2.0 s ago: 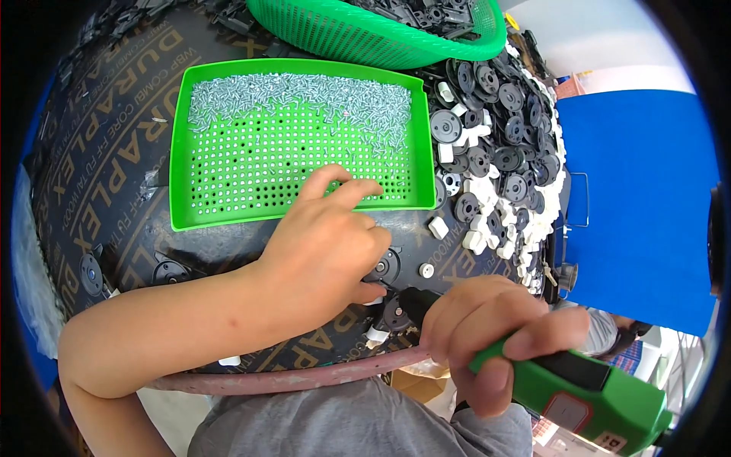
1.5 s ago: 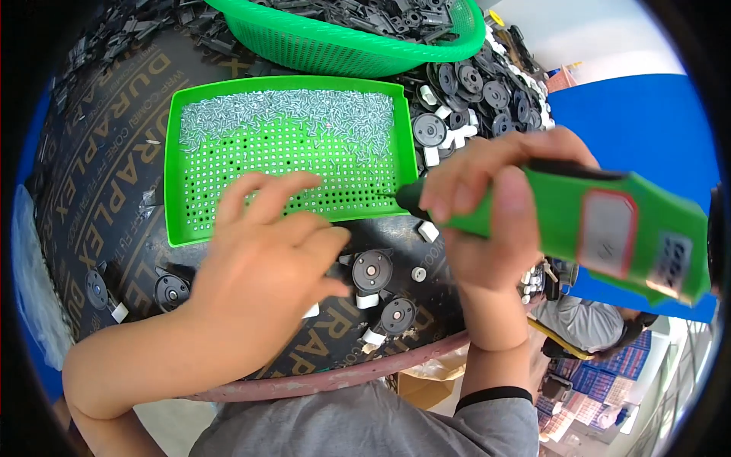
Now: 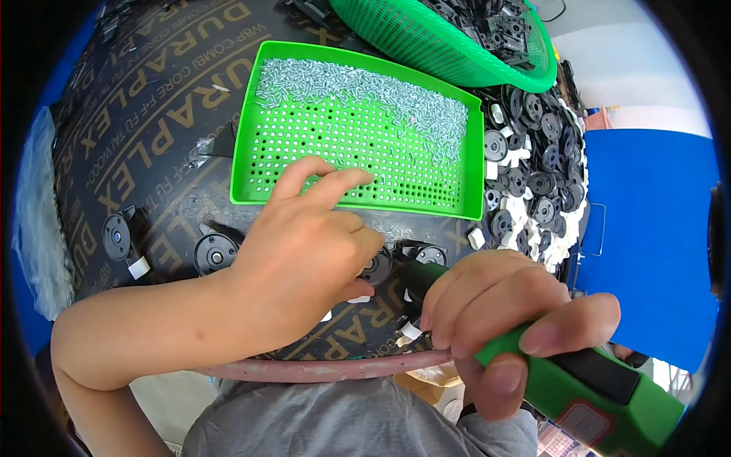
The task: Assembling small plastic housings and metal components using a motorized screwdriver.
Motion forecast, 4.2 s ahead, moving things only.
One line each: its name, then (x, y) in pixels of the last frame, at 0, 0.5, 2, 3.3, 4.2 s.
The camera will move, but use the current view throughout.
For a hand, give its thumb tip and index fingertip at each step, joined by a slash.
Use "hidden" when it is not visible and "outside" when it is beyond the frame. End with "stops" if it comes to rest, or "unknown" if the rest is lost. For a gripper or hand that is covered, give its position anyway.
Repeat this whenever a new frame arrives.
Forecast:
green electric screwdriver: (548, 371) (599, 244) (563, 351) (552, 294) (592, 229)
black round housing with white tab: (375, 265) (389, 254) (391, 253) (391, 252) (399, 250)
left hand: (348, 291)/(371, 246) (373, 281)/(386, 232) (370, 276)/(391, 231) (374, 278)/(386, 233) (380, 281)/(389, 226)
right hand: (483, 393)/(550, 329) (584, 208)/(604, 163) (518, 379)/(589, 308) (551, 330)/(590, 256) (579, 188)/(599, 155)

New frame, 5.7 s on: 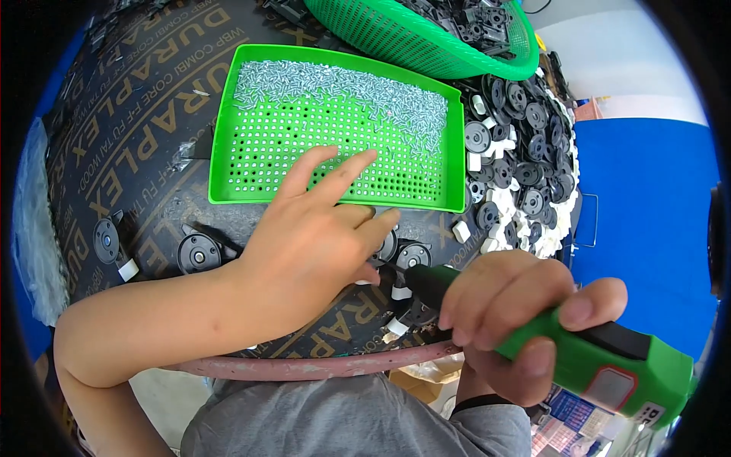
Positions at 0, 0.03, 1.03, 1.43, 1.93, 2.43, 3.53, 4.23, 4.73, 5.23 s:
green electric screwdriver: (560, 348) (563, 348) (561, 363) (546, 360) (610, 317) (586, 205) (594, 407) (533, 435) (531, 421) (530, 426)
black round housing with white tab: (382, 246) (381, 246) (383, 246) (384, 244) (388, 244) (377, 230) stops
black round housing with white tab: (419, 311) (419, 311) (419, 311) (419, 311) (419, 311) (419, 311) (423, 331) (384, 323) stops
left hand: (364, 265)/(379, 228) (365, 270)/(384, 232) (364, 278)/(386, 229) (361, 270)/(385, 228) (367, 273)/(379, 230) (338, 381)/(350, 345) (414, 339)/(427, 309) (389, 328)/(382, 292) (387, 334)/(385, 294) (380, 336)/(386, 322)
right hand: (528, 369)/(584, 304) (539, 373)/(594, 307) (515, 389)/(582, 329) (480, 382)/(544, 325) (606, 300)/(639, 257) (528, 155)/(558, 131) (599, 412)/(629, 388) (471, 425)/(525, 387) (486, 427)/(532, 391) (521, 456)/(572, 421)

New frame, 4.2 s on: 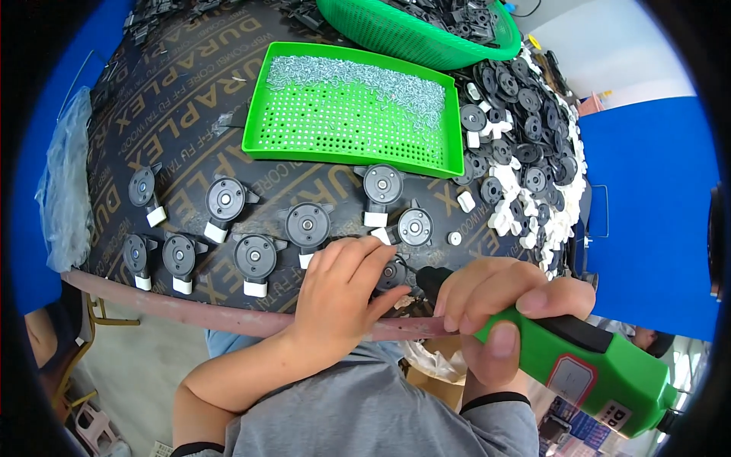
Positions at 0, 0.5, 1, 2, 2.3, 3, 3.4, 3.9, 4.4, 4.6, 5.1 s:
green electric screwdriver: (554, 354) (547, 333) (548, 351) (541, 332) (529, 316) (564, 152) (555, 139) (557, 308) (515, 331) (527, 321) (559, 147)
left hand: (398, 293)/(390, 251) (396, 299)/(393, 252) (389, 297)/(393, 276) (402, 296)/(398, 257) (400, 294)/(395, 251) (410, 307)/(397, 252) (406, 304)/(396, 257) (405, 303)/(394, 256) (401, 303)/(394, 256) (403, 305)/(398, 257) (408, 306)/(395, 254)
right hand: (478, 343)/(531, 293) (496, 344)/(541, 299) (544, 390)/(597, 338) (530, 373)/(583, 323) (487, 350)/(539, 303) (529, 117)/(549, 95) (511, 106)/(531, 83) (567, 355)/(616, 293) (463, 364)/(518, 321) (455, 349)/(508, 302) (541, 122)/(551, 93)

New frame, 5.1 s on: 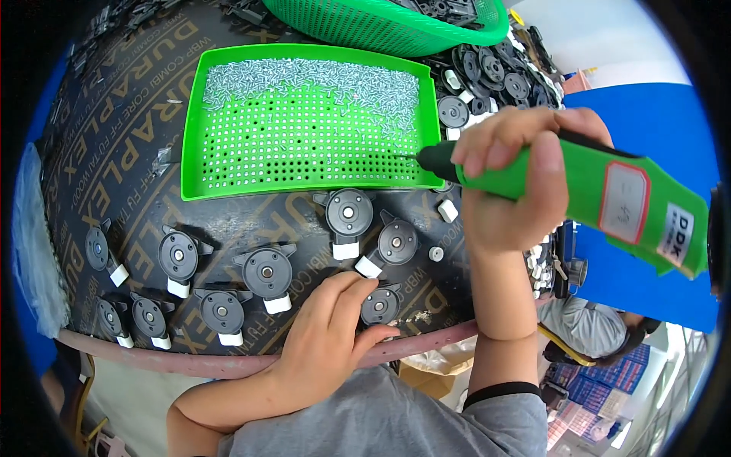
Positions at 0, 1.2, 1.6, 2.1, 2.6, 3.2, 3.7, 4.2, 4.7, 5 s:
green electric screwdriver: (571, 185) (505, 424) (505, 418) (500, 421) (613, 324) (557, 163) (561, 411) (495, 412) (591, 280) (545, 142)
black round housing with white tab: (266, 272) (266, 272) (266, 272) (266, 272) (297, 279) (331, 287) (334, 287) stops
left hand: (390, 331)/(370, 281) (381, 326)/(376, 280) (382, 327)/(378, 282) (380, 329)/(375, 282) (308, 318)/(280, 253) (332, 316)/(320, 266) (341, 317)/(328, 261) (341, 312)/(329, 260) (346, 315)/(325, 262) (345, 314)/(317, 257)
right hand: (551, 150)/(565, 106) (476, 453)/(522, 426) (470, 446)/(518, 416) (443, 439)/(498, 418) (635, 318)/(670, 209) (477, 113)/(513, 83) (557, 444)/(634, 374) (406, 420)/(475, 364) (553, 241)/(595, 173) (447, 96)/(479, 60)

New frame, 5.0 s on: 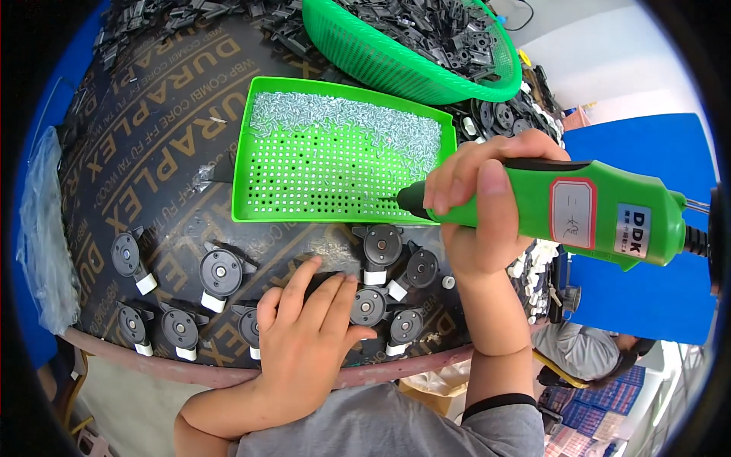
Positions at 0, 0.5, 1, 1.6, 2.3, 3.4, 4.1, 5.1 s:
green electric screwdriver: (548, 202) (575, 267) (511, 401) (513, 403) (545, 200) (514, 414) (521, 411) (507, 412)
left hand: (369, 333)/(347, 282) (366, 332)/(351, 286) (365, 330)/(352, 286) (365, 327)/(354, 285) (374, 330)/(353, 287) (367, 327)/(354, 285) (364, 328)/(358, 296) (364, 331)/(360, 288)
right hand: (482, 164)/(508, 137) (545, 233)/(565, 182) (443, 410)/(499, 365) (424, 399)/(476, 365) (481, 155)/(511, 128) (447, 419)/(510, 395) (491, 432)/(540, 396) (478, 431)/(522, 398)

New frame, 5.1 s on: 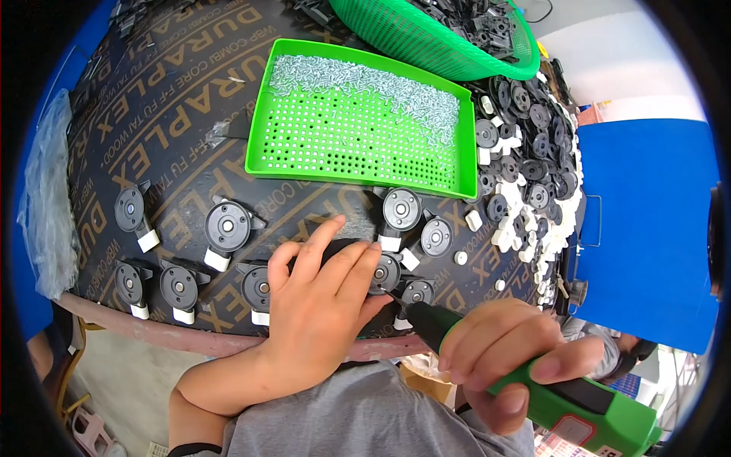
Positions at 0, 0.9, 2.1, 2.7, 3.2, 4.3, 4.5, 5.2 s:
green electric screwdriver: (535, 383) (623, 293) (590, 207) (500, 391) (511, 362) (523, 397) (516, 410) (512, 394)
black round housing with white tab: (262, 287) hidden (342, 281) (349, 279) stops
left hand: (374, 301)/(374, 254) (279, 318)/(274, 265) (350, 301)/(344, 254) (354, 302)/(350, 254) (352, 304)/(351, 256) (338, 305)/(343, 296) (349, 310)/(350, 282) (350, 303)/(343, 254)
right hand: (503, 405)/(550, 368) (645, 294)/(652, 232) (560, 169)/(579, 133) (449, 410)/(515, 363) (457, 379)/(513, 326) (517, 441)/(567, 380) (490, 452)/(547, 410) (413, 413)/(483, 352)

